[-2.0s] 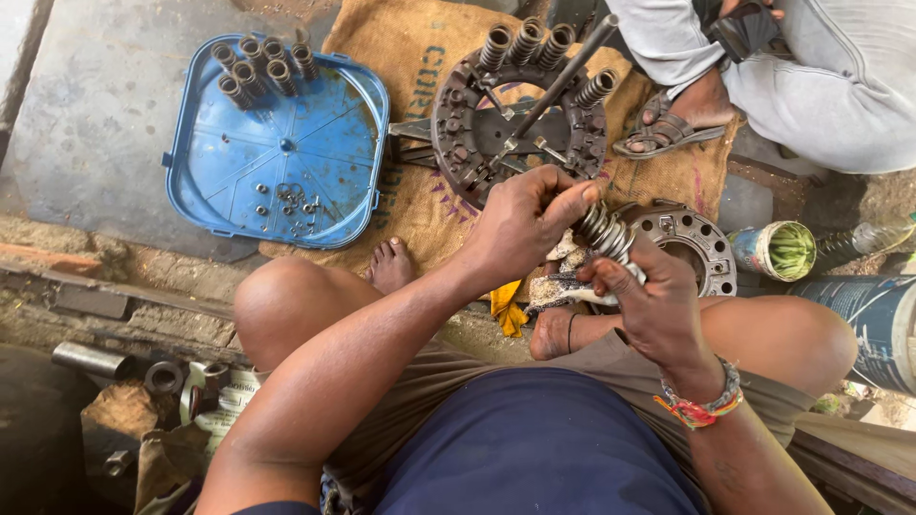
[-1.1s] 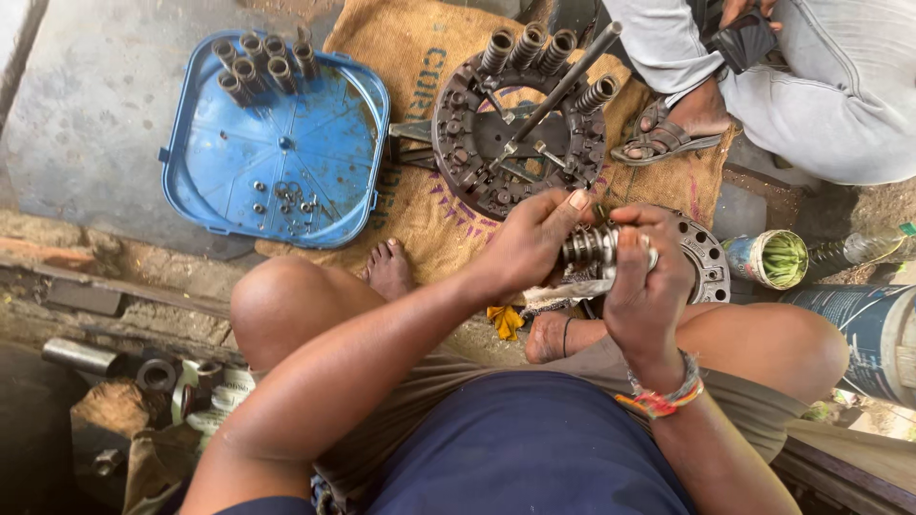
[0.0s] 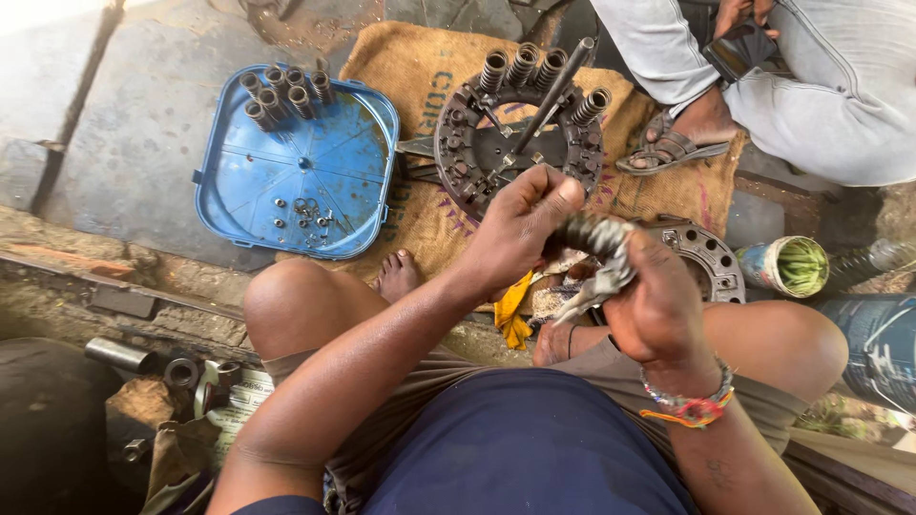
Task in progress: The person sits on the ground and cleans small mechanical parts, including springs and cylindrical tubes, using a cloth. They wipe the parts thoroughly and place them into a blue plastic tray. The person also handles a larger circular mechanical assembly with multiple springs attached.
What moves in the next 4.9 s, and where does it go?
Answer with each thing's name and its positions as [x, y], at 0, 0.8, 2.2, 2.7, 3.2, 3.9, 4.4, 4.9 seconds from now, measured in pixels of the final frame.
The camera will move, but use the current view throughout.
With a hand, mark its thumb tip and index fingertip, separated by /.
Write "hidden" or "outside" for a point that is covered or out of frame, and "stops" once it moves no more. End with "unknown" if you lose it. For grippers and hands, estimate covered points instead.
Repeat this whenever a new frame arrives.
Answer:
steel coil spring: [590, 236] [613, 236] hidden [591, 277] [586, 269] [594, 274] [594, 250] [588, 254]
small white cleaning cloth: [605, 269] [622, 268] [588, 224] [576, 275] [572, 275] [566, 274] [549, 206] [579, 222]
left hand: [578, 192]/[581, 195] [579, 216]/[587, 200] [594, 271]/[585, 204] [591, 300]/[580, 271] [564, 265]/[564, 254] [573, 289]/[580, 248] [556, 197]/[566, 184] [570, 213]/[572, 230]
right hand: [636, 230]/[591, 221] [640, 244]/[615, 226] [624, 232]/[615, 230] [576, 296]/[587, 264] [574, 284]/[589, 252] [595, 296]/[590, 279] [621, 269]/[610, 249] [599, 265]/[591, 272]

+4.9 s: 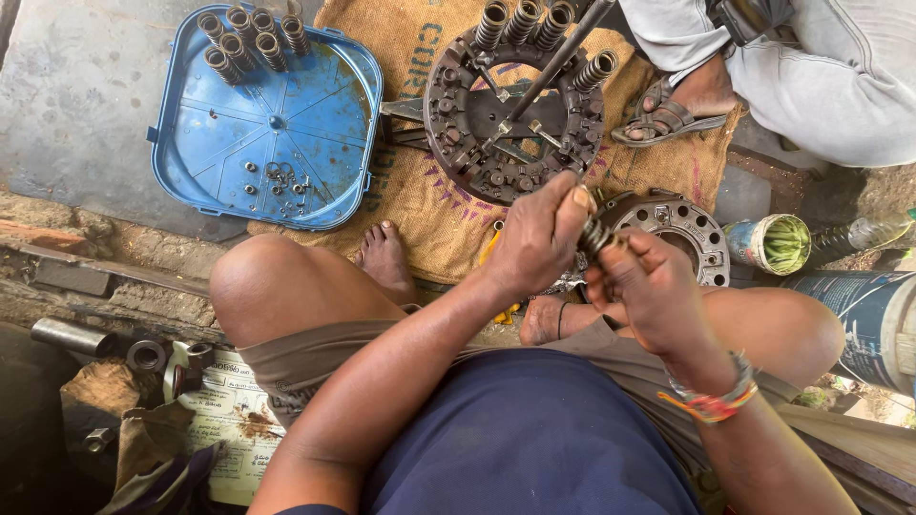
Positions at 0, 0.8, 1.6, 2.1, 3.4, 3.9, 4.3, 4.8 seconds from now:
steel coil spring: [594, 235] [597, 226] [599, 240] [635, 202] [605, 202] [638, 104] [597, 107] [593, 107]
small white cleaning cloth: [588, 200] [570, 258] [553, 229] [590, 241] [567, 228] [553, 218] [548, 215] [544, 212]
left hand: [580, 190]/[579, 208] [570, 180]/[577, 200] [560, 190]/[565, 193] [594, 223]/[606, 202] [574, 208]/[577, 195] [557, 203]/[556, 194] [550, 199]/[547, 193] [546, 196]/[543, 190]
right hand: [605, 246]/[594, 253] [585, 249]/[601, 213] [574, 245]/[603, 216] [674, 185]/[638, 175] [639, 194]/[614, 198] [645, 112]/[663, 83] [598, 113]/[613, 88] [593, 115]/[606, 96]

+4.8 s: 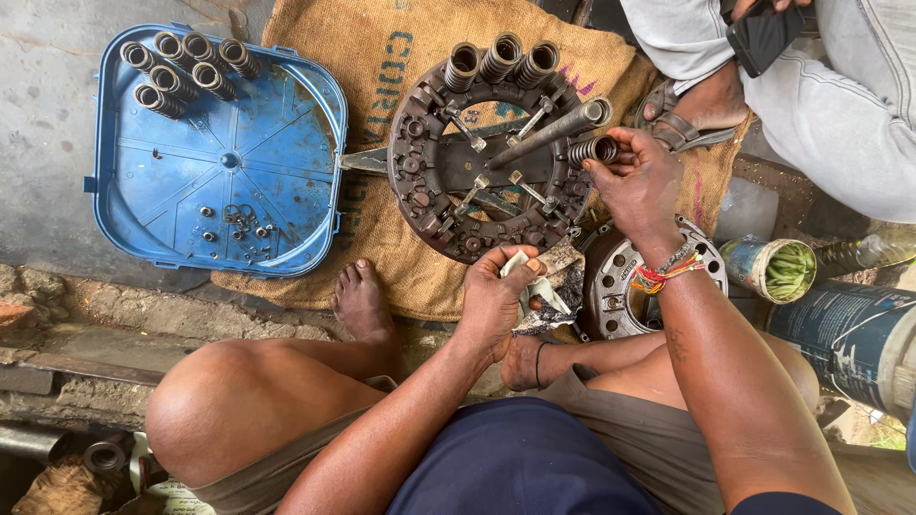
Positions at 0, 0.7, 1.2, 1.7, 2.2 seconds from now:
right hand: [590, 160]/[606, 137] [583, 164]/[607, 138] [581, 166]/[607, 137] [583, 167]/[603, 130] [581, 176]/[605, 136]

